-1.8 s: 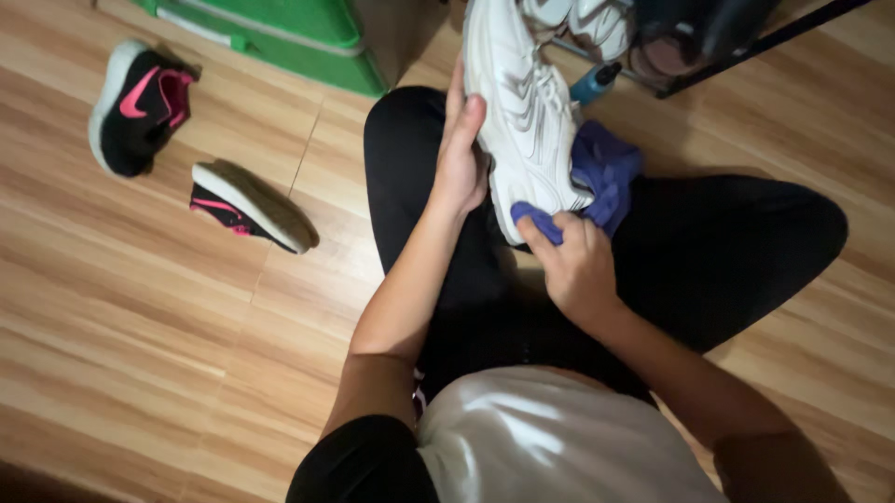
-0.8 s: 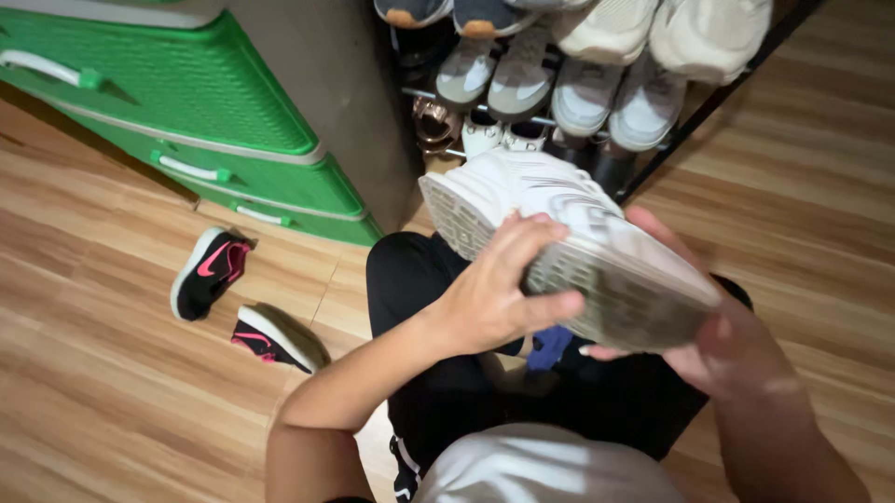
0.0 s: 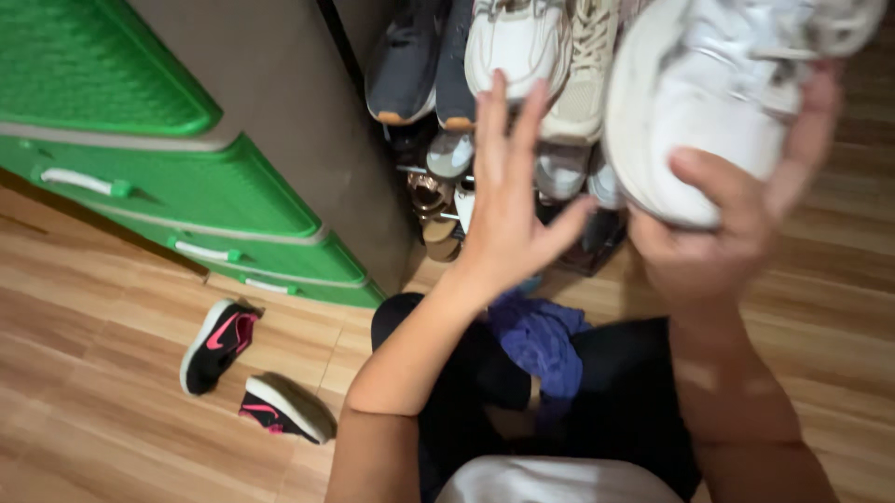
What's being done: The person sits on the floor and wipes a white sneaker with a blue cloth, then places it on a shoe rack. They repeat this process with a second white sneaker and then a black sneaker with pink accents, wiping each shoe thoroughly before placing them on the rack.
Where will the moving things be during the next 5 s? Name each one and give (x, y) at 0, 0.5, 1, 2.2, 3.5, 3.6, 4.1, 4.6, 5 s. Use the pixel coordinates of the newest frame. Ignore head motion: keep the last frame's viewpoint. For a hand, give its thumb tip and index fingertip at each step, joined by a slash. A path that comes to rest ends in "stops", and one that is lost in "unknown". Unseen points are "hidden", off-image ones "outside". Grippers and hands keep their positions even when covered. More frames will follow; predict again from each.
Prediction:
white sneaker: (727, 91) (657, 22) (635, 22) hidden hidden hidden hidden hidden hidden
black sneaker with pink accents: (284, 409) (284, 409) (284, 409) (284, 409) (259, 410) (259, 408) (274, 394) (425, 380) (477, 359)
left hand: (596, 198)/(534, 87) (566, 126)/(508, 40) (554, 114)/(533, 53) (316, 367)/(282, 351) (262, 433)/(257, 424) (256, 430)/(252, 420) (227, 414)/(220, 394) (349, 393)/(405, 382) (419, 408)/(437, 361)
right hand: (634, 177)/(669, 159) (600, 126)/(607, 90) (592, 123)/(602, 74) (314, 348)/(307, 328) (288, 426)/(277, 385) (283, 418)/(271, 382) (299, 383)/(278, 352) (432, 342)/(409, 324) (530, 289)/(528, 278)

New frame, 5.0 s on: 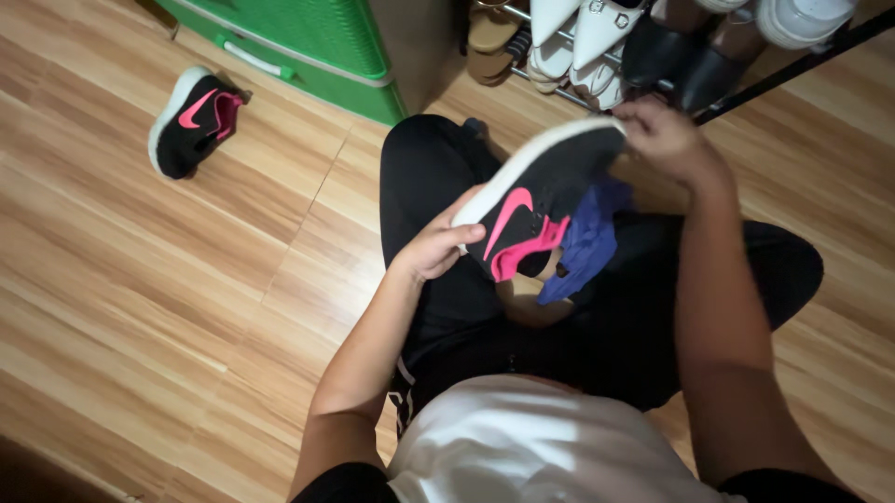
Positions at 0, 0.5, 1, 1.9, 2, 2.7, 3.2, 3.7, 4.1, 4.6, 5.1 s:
blue cloth: (587, 240) (587, 240) (587, 240) (587, 240) (587, 240) (587, 240) (587, 240) (587, 240) (583, 233) (640, 173) (572, 208)
black sneaker with pink accents: (538, 196) (533, 172) (532, 161) (536, 167) (537, 169) (533, 163) (532, 163) (534, 168) (532, 172) (521, 190) (508, 192)
small blue spray bottle: (593, 130) (594, 130) (621, 143) (588, 167) (602, 158) (640, 130) (616, 141) (609, 147) stops
left hand: (482, 231)/(501, 186) (506, 212)/(503, 165) (516, 199)/(504, 159) (522, 205)/(509, 162) (521, 207)/(509, 162) (517, 205)/(506, 162) (518, 206)/(508, 165) (518, 212)/(509, 167) (518, 213)/(506, 170) (501, 218)/(488, 169) (485, 227)/(472, 179)
right hand: (622, 128)/(618, 116) (584, 136)/(597, 105) (605, 143)/(658, 81) (578, 166)/(585, 126) (592, 157)/(604, 124) (627, 135)/(657, 88) (604, 145)/(618, 126) (622, 151)/(646, 128) (575, 182)/(579, 184) (716, 139)/(673, 111) (584, 166)/(610, 142)

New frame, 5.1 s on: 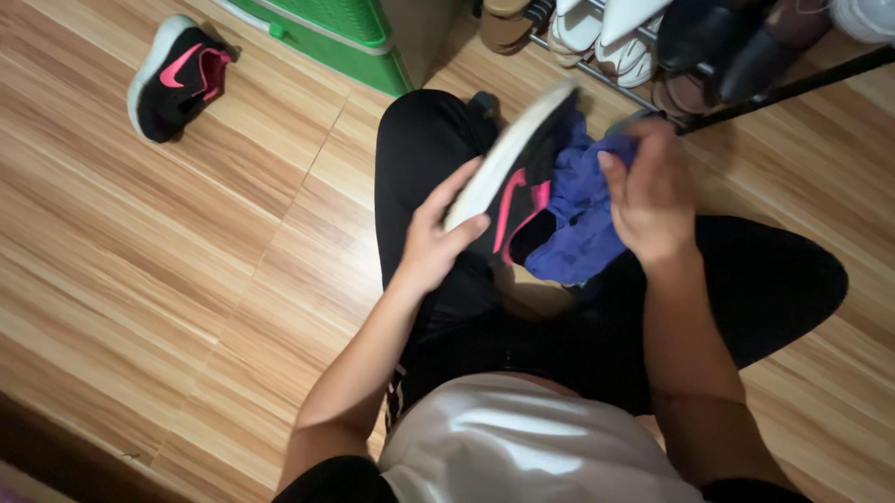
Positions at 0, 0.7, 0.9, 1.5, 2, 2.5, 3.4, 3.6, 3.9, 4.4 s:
blue cloth: (585, 210) (259, 203) (184, 180) (171, 182) (433, 170) (322, 139) (321, 179) (442, 183) (444, 181) (239, 235)
black sneaker with pink accents: (515, 175) (461, 198) (459, 203) (461, 198) (460, 182) (459, 195) (452, 178) (455, 165) (458, 161) (444, 173)
left hand: (487, 220)/(475, 165) (436, 248)/(424, 194) (440, 247)/(426, 191) (447, 246)/(431, 191) (433, 237)/(420, 188) (437, 243)/(423, 192) (451, 260)/(422, 180) (447, 253)/(424, 181) (446, 250)/(425, 182) (441, 247)/(423, 183)
right hand: (601, 155)/(632, 129) (539, 156)/(533, 129) (511, 181)/(487, 157) (509, 141)/(519, 123) (455, 229)/(431, 212) (505, 161)/(476, 133) (486, 187)/(459, 166) (421, 245)/(404, 231) (428, 243)/(405, 235) (494, 122)/(461, 99)

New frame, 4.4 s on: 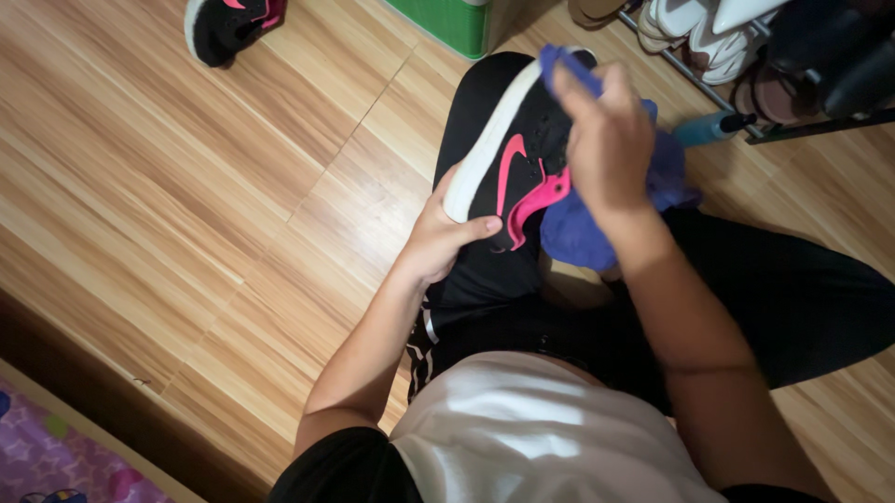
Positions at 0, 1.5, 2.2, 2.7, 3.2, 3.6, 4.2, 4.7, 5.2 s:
blue cloth: (608, 196) (632, 174) (611, 182) (620, 179) (621, 184) (628, 181) (608, 218) (643, 187) (643, 187)
black sneaker with pink accents: (515, 151) (501, 124) (488, 98) (481, 105) (494, 116) (496, 116) (544, 145) (743, 199) outside
left hand: (501, 228)/(487, 158) (454, 175)/(461, 157) (430, 154)/(452, 139) (423, 159)/(447, 145) (448, 175)/(460, 153) (452, 175)/(455, 153) (458, 205)/(459, 134) (594, 192)/(683, 51) outside
right hand: (580, 103)/(552, 73) (559, 153)/(569, 98) (485, 222)/(453, 208) (504, 192)/(480, 165) (576, 121)/(565, 71) (578, 95)/(584, 38) (698, 171)/(679, 166) (861, 251)/(742, 221) outside

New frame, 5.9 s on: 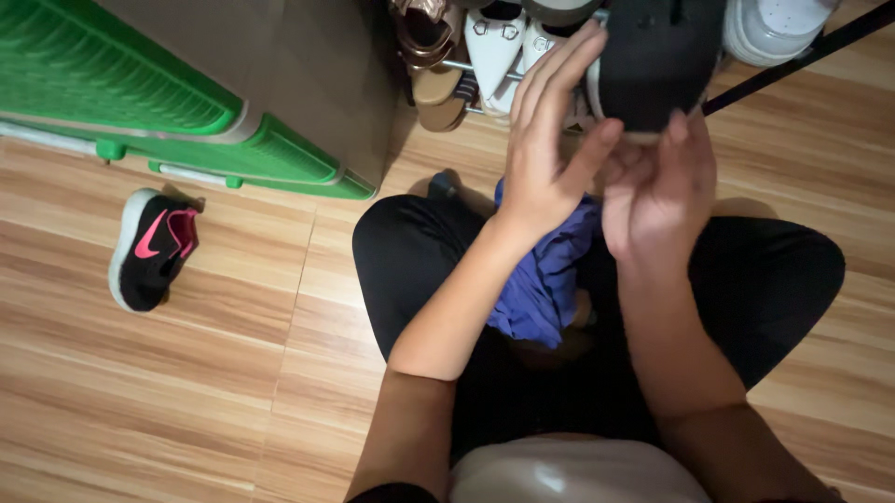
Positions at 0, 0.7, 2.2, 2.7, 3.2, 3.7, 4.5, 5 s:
black sneaker with pink accents: (657, 56) (648, 15) (577, 12) hidden hidden hidden hidden hidden
black sneaker with pink accents: (154, 249) (154, 249) (154, 249) (154, 249) (154, 249) (154, 249) (176, 269) (259, 265)
left hand: (615, 120)/(591, 46) (590, 105)/(572, 38) (496, 185)/(461, 115) (255, 305)/(224, 289) (204, 285)/(174, 282) (182, 231)/(150, 227) (179, 292)/(141, 307) (265, 349)/(223, 345)
right hand: (689, 116)/(660, 76) (667, 62)/(634, 42) (510, 176)/(516, 144) (271, 276)/(260, 250) (223, 303)/(214, 279) (230, 296)/(225, 272) (236, 280)/(239, 246) (224, 307)/(215, 276)

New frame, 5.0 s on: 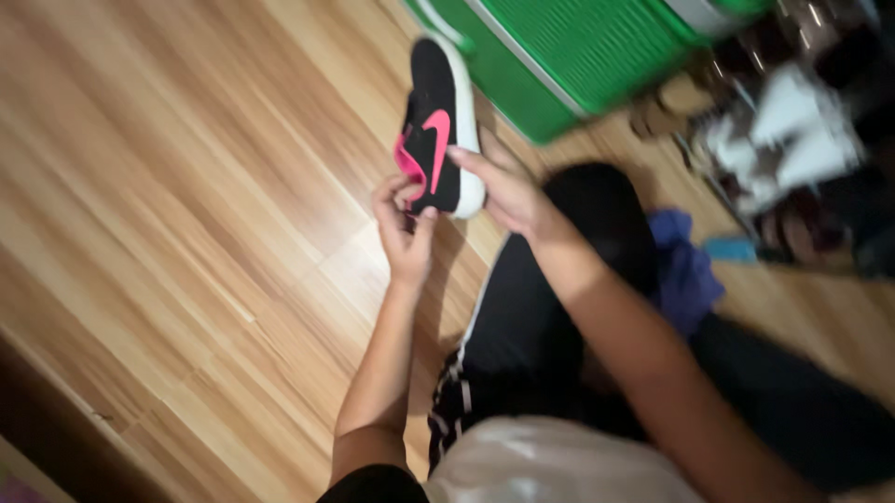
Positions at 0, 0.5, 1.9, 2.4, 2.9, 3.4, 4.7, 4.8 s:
blue cloth: (681, 272) (681, 272) (815, 392) (730, 343) (738, 336) (725, 321) (730, 318) (761, 316)
black sneaker with pink accents: (439, 129) (547, 200) (686, 256) (656, 229) (643, 239) (653, 241) (686, 264) (695, 276)
left hand: (431, 207)/(398, 177) (543, 237)/(571, 198) (737, 271)/(723, 242) (715, 228)/(718, 236) (692, 243)/(692, 223) (701, 240)/(698, 230) (742, 290)/(719, 238) (752, 319)/(734, 244)
right hand: (459, 147)/(447, 112) (620, 290)/(633, 209) outside (730, 308)/(789, 264) (755, 279)/(789, 242) (705, 347)/(730, 323) (813, 344)/(804, 345) (849, 345)/(843, 331)

